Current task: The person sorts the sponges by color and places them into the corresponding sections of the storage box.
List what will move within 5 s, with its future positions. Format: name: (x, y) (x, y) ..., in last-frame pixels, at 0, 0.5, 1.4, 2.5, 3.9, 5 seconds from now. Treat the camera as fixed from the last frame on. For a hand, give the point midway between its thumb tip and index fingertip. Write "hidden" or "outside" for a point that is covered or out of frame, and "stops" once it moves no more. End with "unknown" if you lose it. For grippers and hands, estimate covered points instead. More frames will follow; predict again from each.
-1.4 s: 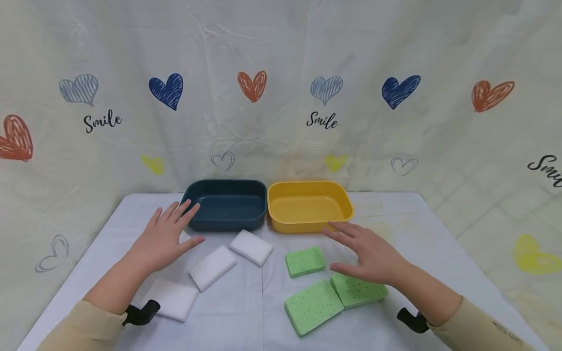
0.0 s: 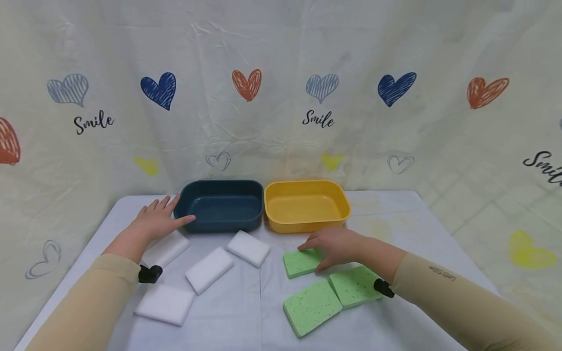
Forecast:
small green sponge: (302, 261) (302, 262) (303, 250) (280, 213) (210, 210) (208, 209)
right hand: (315, 263) (317, 265) (319, 253) (295, 219) (224, 212) (231, 195)

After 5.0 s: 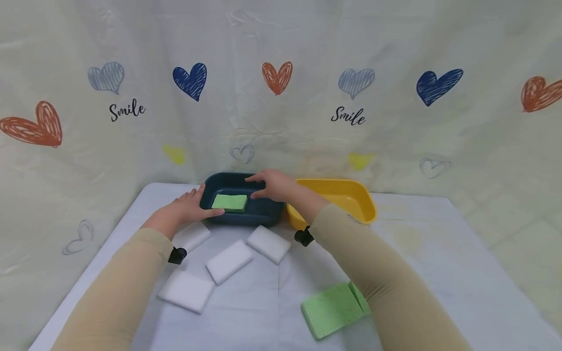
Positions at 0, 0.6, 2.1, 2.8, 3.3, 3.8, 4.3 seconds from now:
green speckled sponge: (332, 310) (332, 310) (332, 308) (325, 268) (306, 235) (291, 209) (273, 198)
right hand: (255, 191) (300, 236) (346, 309) (342, 271) (324, 239) (308, 213) (287, 200)

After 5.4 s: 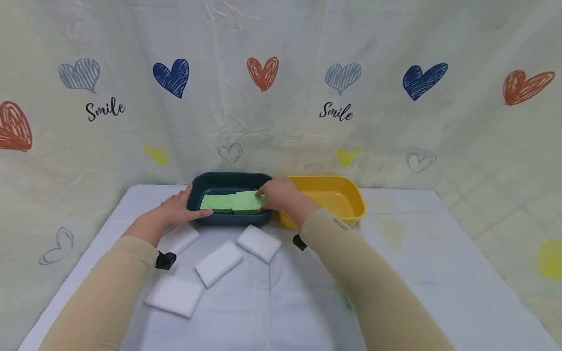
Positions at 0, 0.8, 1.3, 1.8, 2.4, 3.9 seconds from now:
green speckled sponge: (349, 301) (349, 301) (349, 301) (349, 301) (349, 301) (372, 282)
right hand: (265, 205) (261, 198) (284, 204) (321, 232) (370, 265) (388, 279)

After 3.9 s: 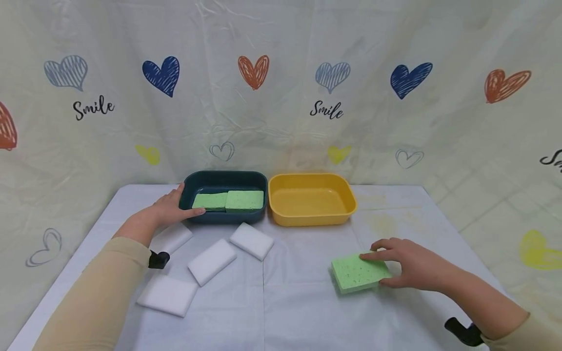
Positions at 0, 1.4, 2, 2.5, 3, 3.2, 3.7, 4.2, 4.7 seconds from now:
green speckled sponge: (361, 272) (260, 190) (231, 190) (221, 197) stops
right hand: (378, 272) (278, 194) (246, 192) (234, 198) (235, 191) (239, 187) (271, 183) (320, 189) (347, 193)

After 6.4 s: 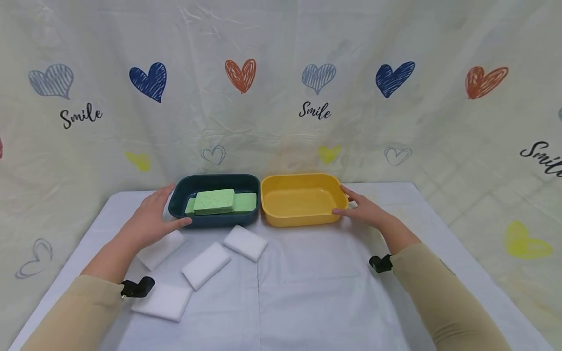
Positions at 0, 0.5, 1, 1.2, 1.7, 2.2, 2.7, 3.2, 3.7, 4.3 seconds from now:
white sponge: (246, 243) (246, 243) (246, 243) (250, 245) (254, 248) (252, 248) (255, 247) (255, 228) (279, 201) (288, 202)
left hand: (189, 203) (232, 236) (259, 249) (260, 248) (266, 250) (252, 249) (253, 248) (252, 232) (275, 204) (289, 202)

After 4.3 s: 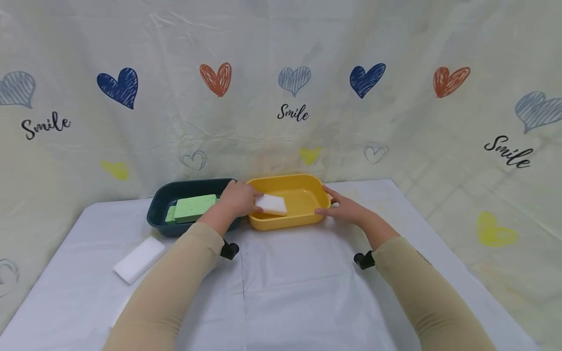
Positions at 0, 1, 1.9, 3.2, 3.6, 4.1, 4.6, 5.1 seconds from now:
white sponge: (140, 259) (140, 259) (140, 259) (137, 258) (129, 252) (125, 242) (169, 219) (240, 203)
left hand: (271, 204) (259, 196) (187, 217) (135, 268) (126, 262) (125, 254) (168, 229) (238, 211)

